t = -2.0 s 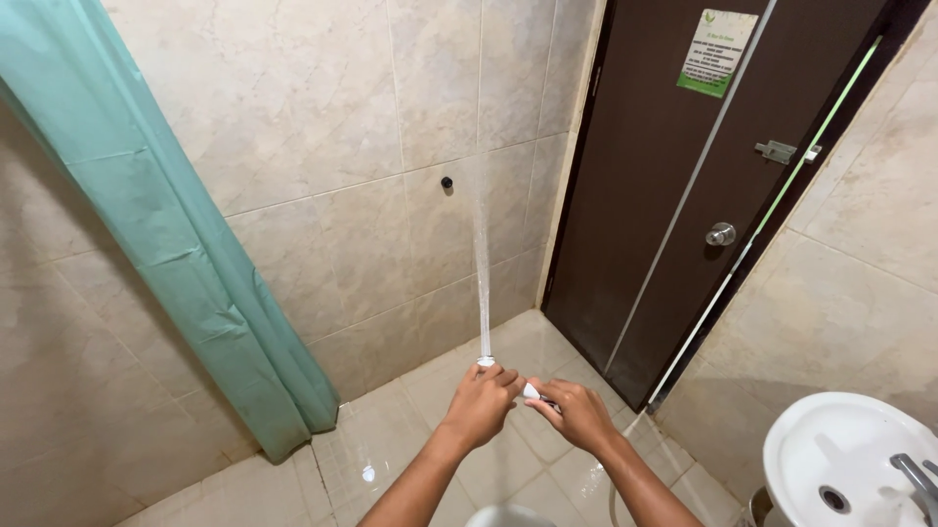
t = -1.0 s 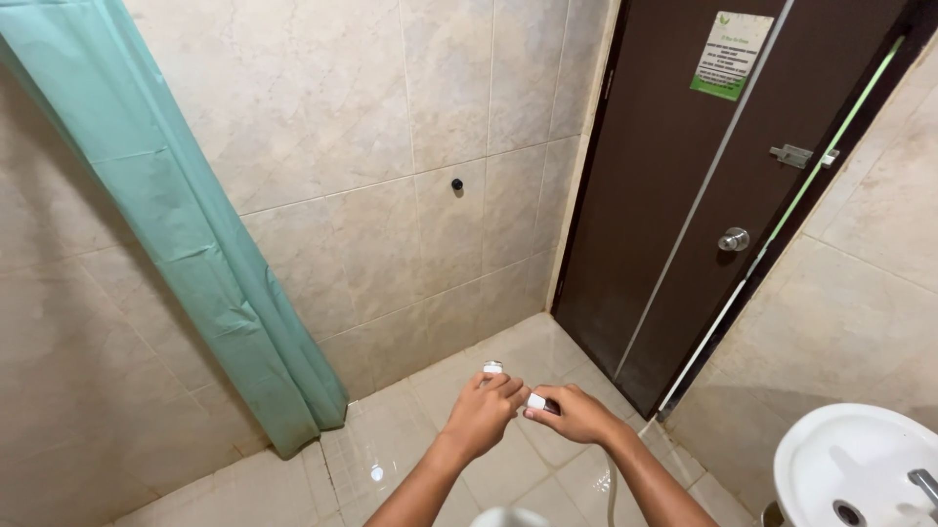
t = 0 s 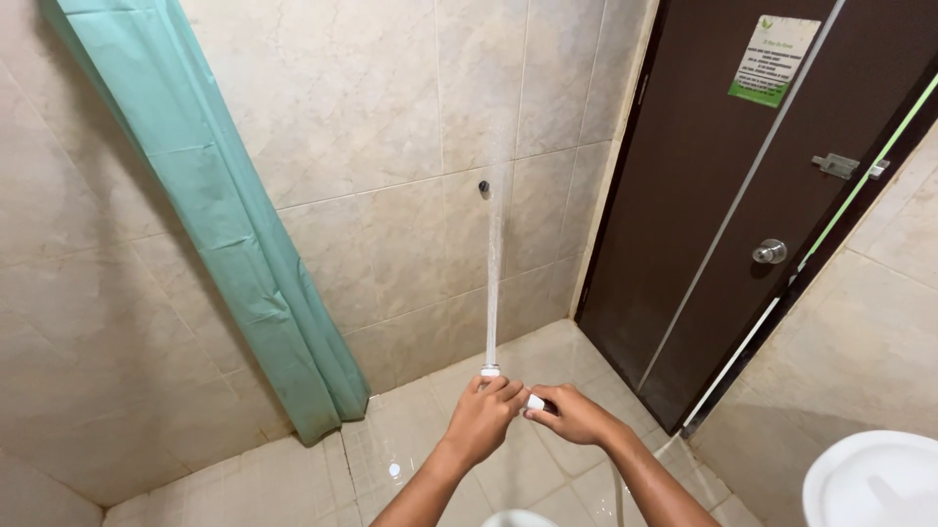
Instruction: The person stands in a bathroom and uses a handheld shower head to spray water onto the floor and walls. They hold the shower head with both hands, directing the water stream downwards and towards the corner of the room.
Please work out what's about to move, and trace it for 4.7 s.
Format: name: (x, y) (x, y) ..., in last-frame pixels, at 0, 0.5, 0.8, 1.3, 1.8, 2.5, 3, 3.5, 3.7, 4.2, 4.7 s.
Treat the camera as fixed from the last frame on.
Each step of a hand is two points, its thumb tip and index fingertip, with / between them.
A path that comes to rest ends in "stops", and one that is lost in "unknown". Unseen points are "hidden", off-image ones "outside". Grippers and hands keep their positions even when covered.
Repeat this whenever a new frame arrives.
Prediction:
white handheld shower sprayer with hose: (531, 400) (526, 407) (522, 412) (519, 404) (520, 404) (516, 405) (505, 415) (500, 403) (500, 409) (503, 419) (502, 425)
left hand: (508, 409)/(524, 397) (507, 425)/(519, 406) (503, 432)/(518, 405) (489, 441)/(501, 405) (490, 449)/(506, 406) (487, 450)/(501, 405) (474, 460)/(489, 414) (470, 451)/(484, 405) (473, 455)/(485, 411) (478, 457)/(488, 418) (477, 461)/(485, 423)
right hand: (525, 414)/(532, 411) (521, 421)/(528, 420) (517, 426)/(524, 424) (527, 424)/(526, 412) (513, 430)/(536, 424) (511, 428)/(534, 428) (499, 437)/(521, 436) (496, 427)/(517, 421) (496, 433)/(516, 430) (498, 442)/(517, 443) (496, 446)/(521, 453)

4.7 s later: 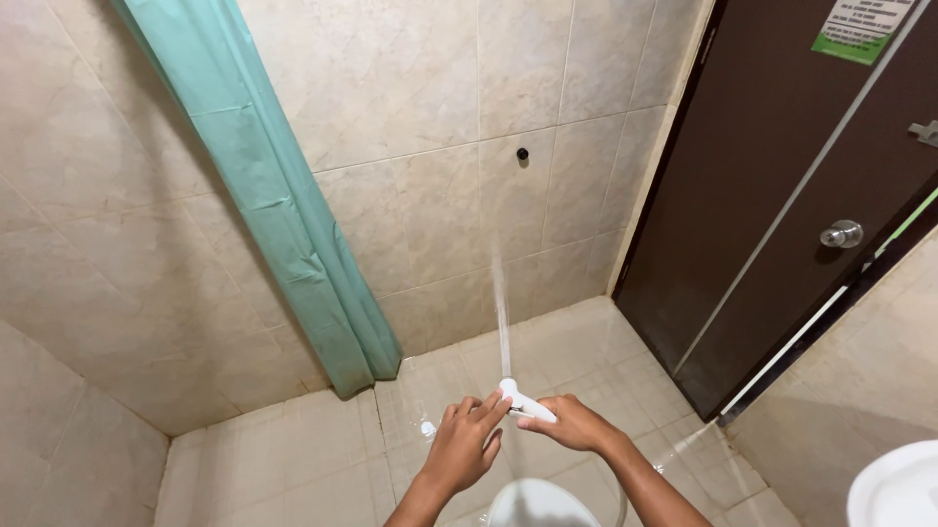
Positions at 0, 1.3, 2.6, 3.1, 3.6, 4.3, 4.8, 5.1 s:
white handheld shower sprayer with hose: (526, 404) (503, 388) (502, 396) (505, 386) (503, 386) (504, 390) (506, 379) (506, 370)
left hand: (498, 437)/(508, 400) (478, 424)/(486, 387) (489, 414)/(492, 381) (493, 405)/(492, 386) (490, 399)/(491, 383) (494, 410)/(496, 376) (496, 390)/(497, 373) (495, 382)/(496, 368)
right hand: (519, 423)/(544, 432) (498, 411)/(510, 402) (514, 413)/(501, 392) (516, 398)/(514, 391) (509, 398)/(508, 391) (516, 401)/(501, 383) (517, 389)/(501, 376) (516, 381)/(498, 362)

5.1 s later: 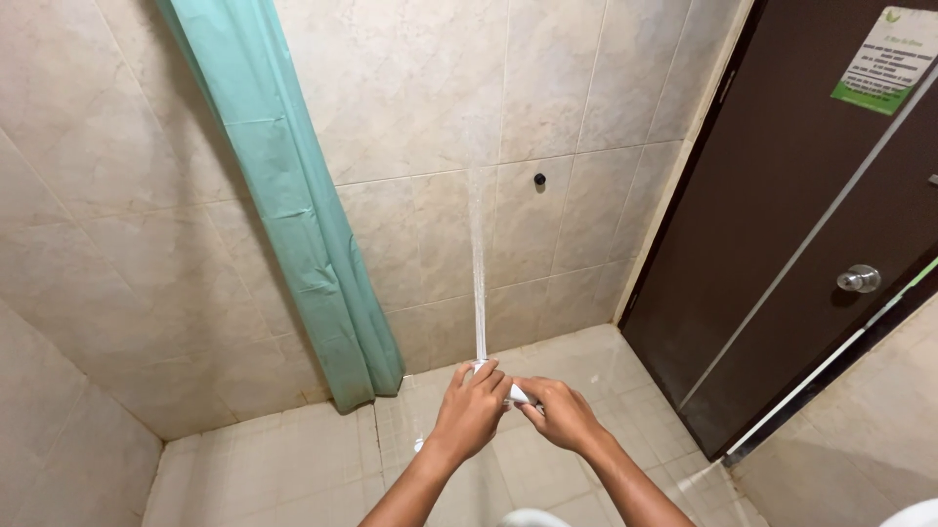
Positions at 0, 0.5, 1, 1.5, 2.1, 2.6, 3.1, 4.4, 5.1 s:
white handheld shower sprayer with hose: (516, 392) (519, 392) (527, 392) (538, 387) (527, 369) (507, 357) (500, 358) (516, 402) (527, 417)
left hand: (504, 404)/(506, 390) (507, 412)/(510, 386) (514, 412)/(519, 385) (525, 406)/(526, 381) (517, 385)/(518, 361) (498, 373)/(500, 350) (492, 375)/(496, 351) (511, 419)/(507, 399) (521, 435)/(519, 414)
right hand: (526, 404)/(508, 384) (531, 405)/(512, 385) (537, 405)/(523, 387) (539, 398)/(538, 384) (531, 382)/(529, 365) (510, 369)/(508, 355) (504, 369)/(502, 358) (521, 415)/(515, 400) (532, 431)/(526, 415)

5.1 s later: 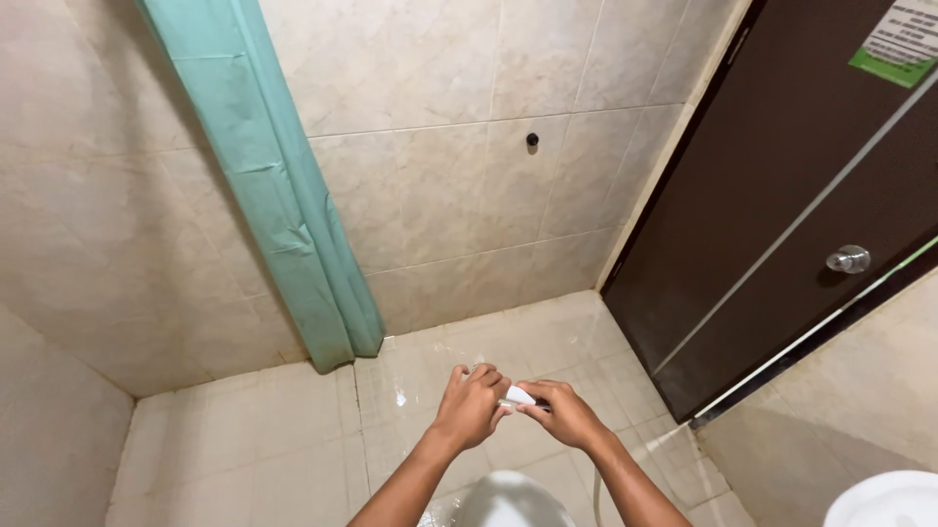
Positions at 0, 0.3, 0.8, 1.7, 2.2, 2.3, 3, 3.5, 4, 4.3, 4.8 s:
white handheld shower sprayer with hose: (514, 394) (493, 391) (457, 394) (454, 390) (454, 386) (459, 379) (507, 350) (530, 343) (534, 340) (530, 336) (515, 336)
left hand: (507, 412)/(506, 391) (488, 409)/(485, 390) (455, 415)/(449, 394) (452, 409)/(446, 389) (445, 409)/(443, 383) (447, 402)/(448, 377) (491, 365)/(497, 341) (514, 358)/(522, 333) (517, 355)/(526, 329) (514, 348)/(522, 327) (500, 345)/(507, 327)
right hand: (519, 408)/(513, 392) (500, 405)/(492, 391) (465, 408)/(457, 393) (461, 402)/(455, 388) (458, 402)/(466, 394) (462, 394)/(469, 387) (508, 364)/(508, 353) (531, 357)/(529, 342) (535, 354)/(533, 339) (532, 352)/(530, 337) (519, 352)/(517, 336)

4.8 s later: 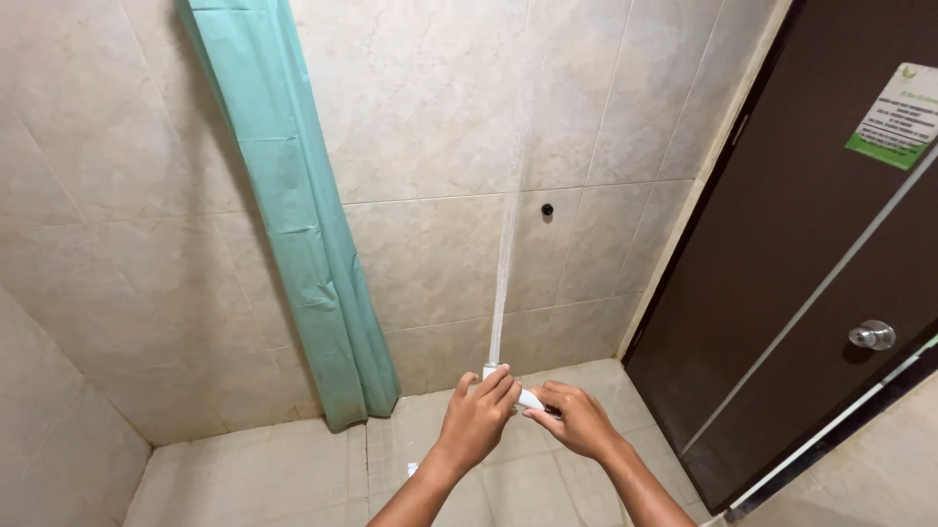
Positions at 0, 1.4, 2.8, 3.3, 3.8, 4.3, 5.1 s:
white handheld shower sprayer with hose: (523, 397) (445, 411) (519, 451) (565, 456) (603, 455) (628, 462) (634, 466)
left hand: (508, 404)/(515, 387) (426, 429)/(433, 403) (508, 466)/(510, 443) (551, 467)/(555, 445) (588, 465)/(594, 443) (612, 467)/(620, 448) (619, 470)/(627, 451)
right hand: (527, 413)/(526, 398) (451, 427)/(450, 410) (525, 470)/(524, 452) (566, 474)/(566, 456) (603, 475)/(608, 455) (626, 480)/(637, 459) (632, 483)/(644, 465)

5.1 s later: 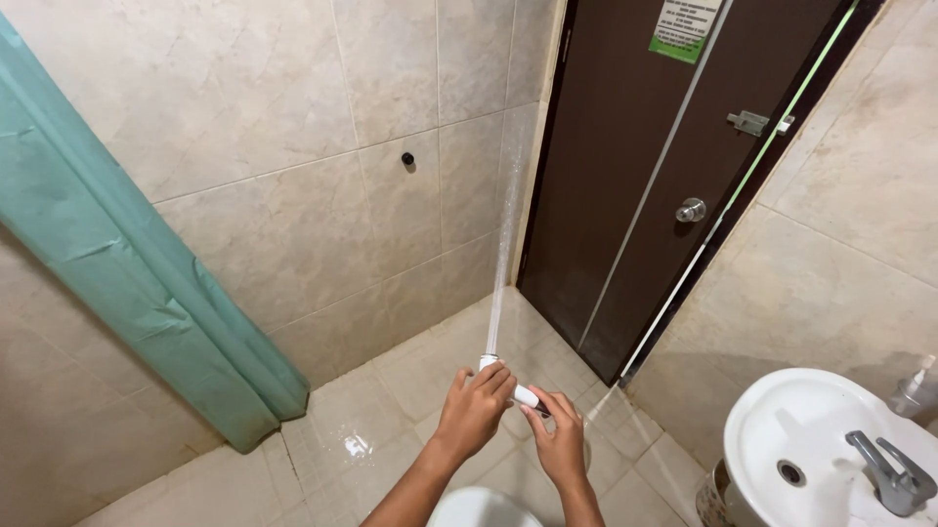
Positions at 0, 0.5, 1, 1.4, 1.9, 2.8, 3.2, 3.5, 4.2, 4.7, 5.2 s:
white handheld shower sprayer with hose: (520, 392) (494, 393) (442, 400) (389, 412) (348, 438) (356, 447) (378, 439) (402, 430) (447, 415) (485, 397) (522, 384)
left hand: (508, 401)/(511, 382) (484, 406)/(485, 387) (436, 416)/(429, 394) (387, 432)/(378, 410) (347, 458)/(335, 439) (352, 462)/(344, 454) (378, 452)/(368, 443) (402, 443)/(391, 434) (445, 426)/(435, 419) (482, 409)/(474, 399) (516, 395)/(510, 384)
right hand: (523, 407)/(530, 388) (499, 409)/(504, 385) (451, 413)/(452, 392) (402, 424)/(401, 404) (363, 447)/(360, 426) (370, 454)/(367, 436) (392, 446)/(390, 429) (415, 439)/(413, 423) (457, 426)/(458, 410) (494, 410)/(496, 394) (528, 400)/(533, 382)

